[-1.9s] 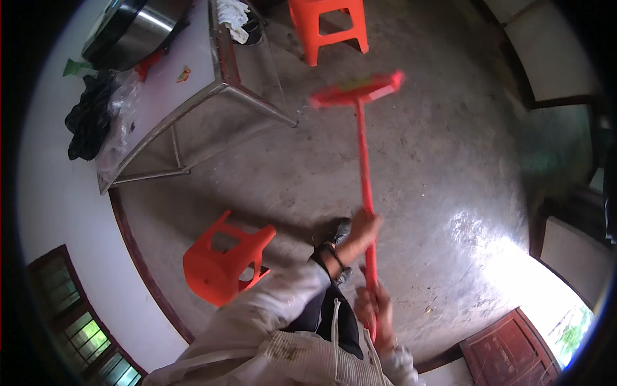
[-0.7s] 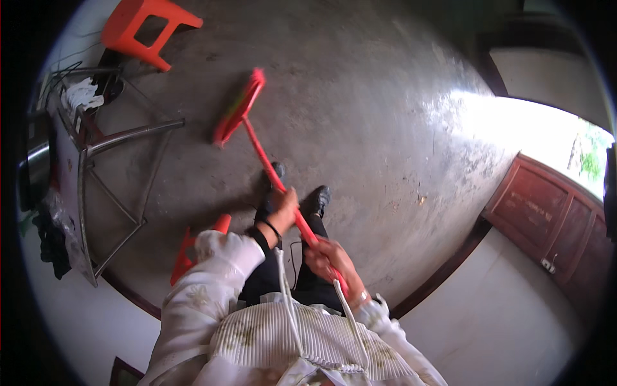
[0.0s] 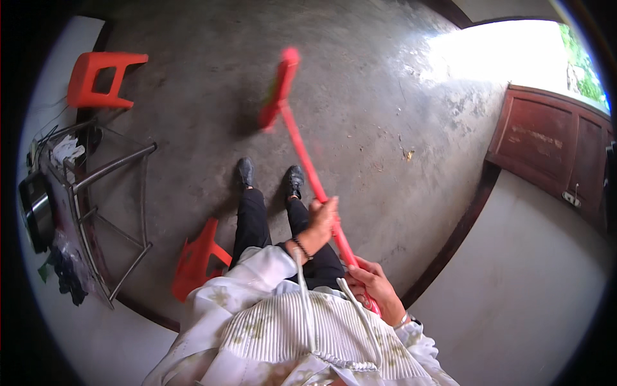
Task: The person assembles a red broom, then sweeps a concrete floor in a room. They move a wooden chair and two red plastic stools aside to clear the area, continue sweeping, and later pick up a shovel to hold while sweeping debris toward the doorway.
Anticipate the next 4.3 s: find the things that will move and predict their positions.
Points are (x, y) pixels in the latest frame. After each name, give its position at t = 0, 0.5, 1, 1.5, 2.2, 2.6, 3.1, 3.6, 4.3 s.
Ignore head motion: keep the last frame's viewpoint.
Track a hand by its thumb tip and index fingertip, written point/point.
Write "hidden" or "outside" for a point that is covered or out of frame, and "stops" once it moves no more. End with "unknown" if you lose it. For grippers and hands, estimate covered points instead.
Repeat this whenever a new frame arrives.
red broom with green-striped bristles: (307, 164) (305, 175) (182, 92) (142, 94) outside outside (147, 0) (111, 8) (143, 7)
left hand: (335, 198)/(331, 207) (344, 197)/(345, 207) (235, 101)/(242, 115) (183, 88)/(185, 94) unknown
right hand: (350, 266)/(345, 262) (368, 237)/(359, 237) (241, 169)/(234, 165) (146, 87)/(140, 98) (186, 8)/(188, 4) outside (148, 5)/outside (122, 1)/outside outside

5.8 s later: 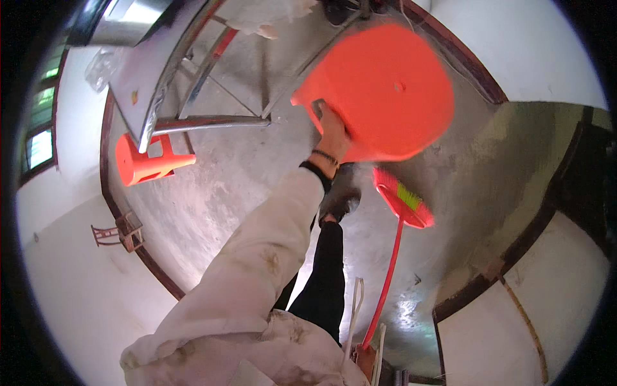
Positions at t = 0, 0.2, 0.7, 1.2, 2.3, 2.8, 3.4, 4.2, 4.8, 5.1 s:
red broom with green-striped bristles: (391, 270) (392, 270) (392, 276) (395, 279) (377, 148) (365, 129) (412, 226) (325, 153) (399, 263) (391, 232)
red plastic stool: (381, 94) (363, 127) (284, 205) (241, 203) (199, 176) stops
left hand: (325, 96)/(345, 90) (292, 132)/(312, 127) (227, 198)/(244, 207) (193, 214)/(206, 209) (274, 288)/(268, 273) (276, 290)/(265, 270) (279, 281)/(268, 265) (277, 287)/(267, 268) (271, 249)/(267, 241) (274, 217)/(271, 224)
right hand: (357, 345)/(358, 349) (362, 348)/(362, 351) (366, 349)/(366, 352) (371, 348)/(372, 353) (369, 215)/(376, 223) (354, 189)/(360, 195) (420, 317)/(428, 319) (359, 223)/(363, 224) (393, 349)/(401, 351) (369, 317)/(372, 322)

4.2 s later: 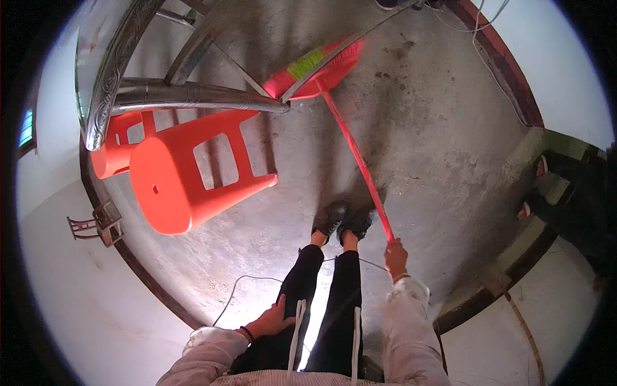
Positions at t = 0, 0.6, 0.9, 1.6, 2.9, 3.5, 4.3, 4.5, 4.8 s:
red broom with green-striped bristles: (355, 154) (427, 285) (431, 257) (430, 292) (548, 125) (554, 142) (556, 169) (554, 200) (551, 281)
left hand: (298, 321)/(281, 296) (298, 283)/(287, 268) (315, 251)/(308, 257) (412, 260)/(403, 255) (524, 149)/(521, 149) (509, 155)/(511, 157) (504, 173)/(504, 169) (505, 207)/(507, 204) (498, 300)/(499, 300)
right hand: (390, 242)/(394, 243) (417, 371)/(424, 372) (401, 346)/(402, 350) (396, 359)/(394, 363) (590, 258)/(582, 261) (587, 269)/(585, 265) (578, 285)/(572, 288) (562, 310)/(557, 314) unknown

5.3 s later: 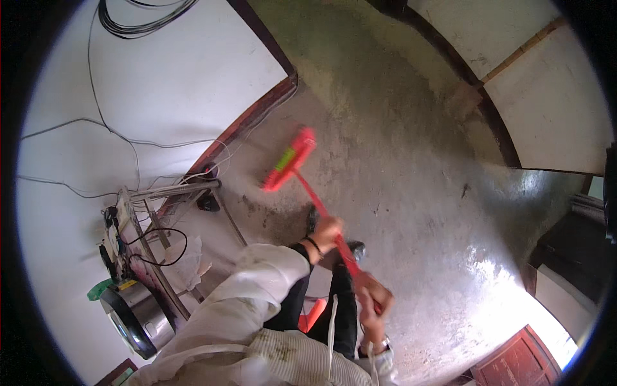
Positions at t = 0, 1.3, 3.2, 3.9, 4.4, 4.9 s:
red broom with green-striped bristles: (319, 207) (470, 311) (467, 154) (509, 271) (491, 270) (513, 194)
left hand: (340, 240)/(337, 235) (453, 321)/(447, 323) (453, 183)/(448, 187) (478, 300)/(475, 299) (460, 280)/(457, 275) (504, 229)/(502, 233)
right hand: (361, 291)/(359, 288) outside (505, 226)/(500, 234) (519, 350)/(504, 358) (497, 324)/(494, 330) (530, 311)/(521, 316)

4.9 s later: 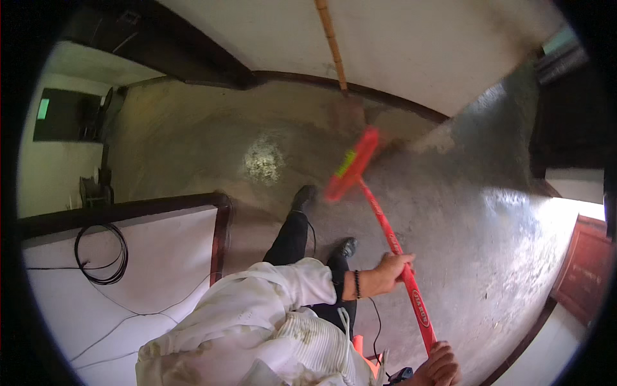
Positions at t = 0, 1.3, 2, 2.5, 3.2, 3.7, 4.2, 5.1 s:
red broom with green-striped bristles: (388, 230) (247, 103) (220, 66) (232, 108) (232, 98) (245, 82) (257, 103) (374, 216)
left hand: (412, 253)/(408, 260) (283, 124)/(281, 126) (236, 70)/(240, 78) (263, 121)/(263, 124) (250, 111)/(250, 113) (262, 95)/(262, 99) (276, 132)/(272, 138) (382, 249)/(377, 250)
right hand: (431, 351)/(426, 354) (225, 98)/(228, 109) (246, 165)/(263, 172) (217, 107)/(219, 109) (231, 112)/(231, 115) (252, 91)/(252, 93) (192, 138)/(197, 134) (332, 301)/(325, 309)

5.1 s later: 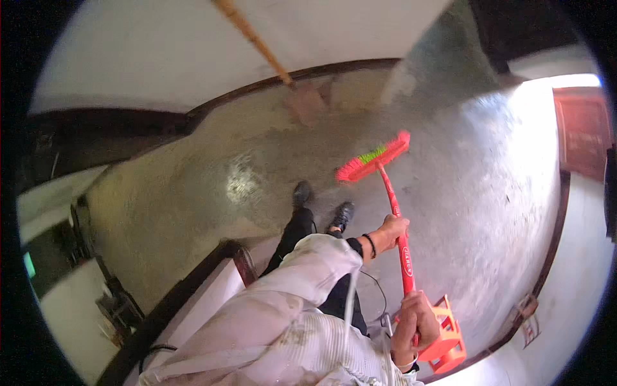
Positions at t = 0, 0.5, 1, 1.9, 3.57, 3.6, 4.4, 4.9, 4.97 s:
red broom with green-striped bristles: (394, 205) (409, 223) (505, 243) (476, 232) (262, 137) (263, 135) (464, 169) (422, 147) (399, 136)
shovel with bamboo handle: (260, 46) (260, 46) (260, 46) (248, 14) (133, 211) (135, 209) (163, 172) (201, 5) outside
left hand: (410, 223)/(406, 227) (409, 233)/(405, 236) (472, 243)/(470, 250) outside (87, 233)/(95, 240) (89, 234)/(97, 240) (104, 168)/(108, 171) (128, 5)/(116, 23) outside/(120, 5)
right hand: (411, 313)/(408, 322) (464, 296)/(459, 307) (500, 345)/(494, 342) (493, 273)/(486, 265) (272, 146)/(277, 150) (270, 142)/(274, 146) (471, 188)/(469, 190) (424, 203)/(423, 199) (406, 186)/(404, 182)

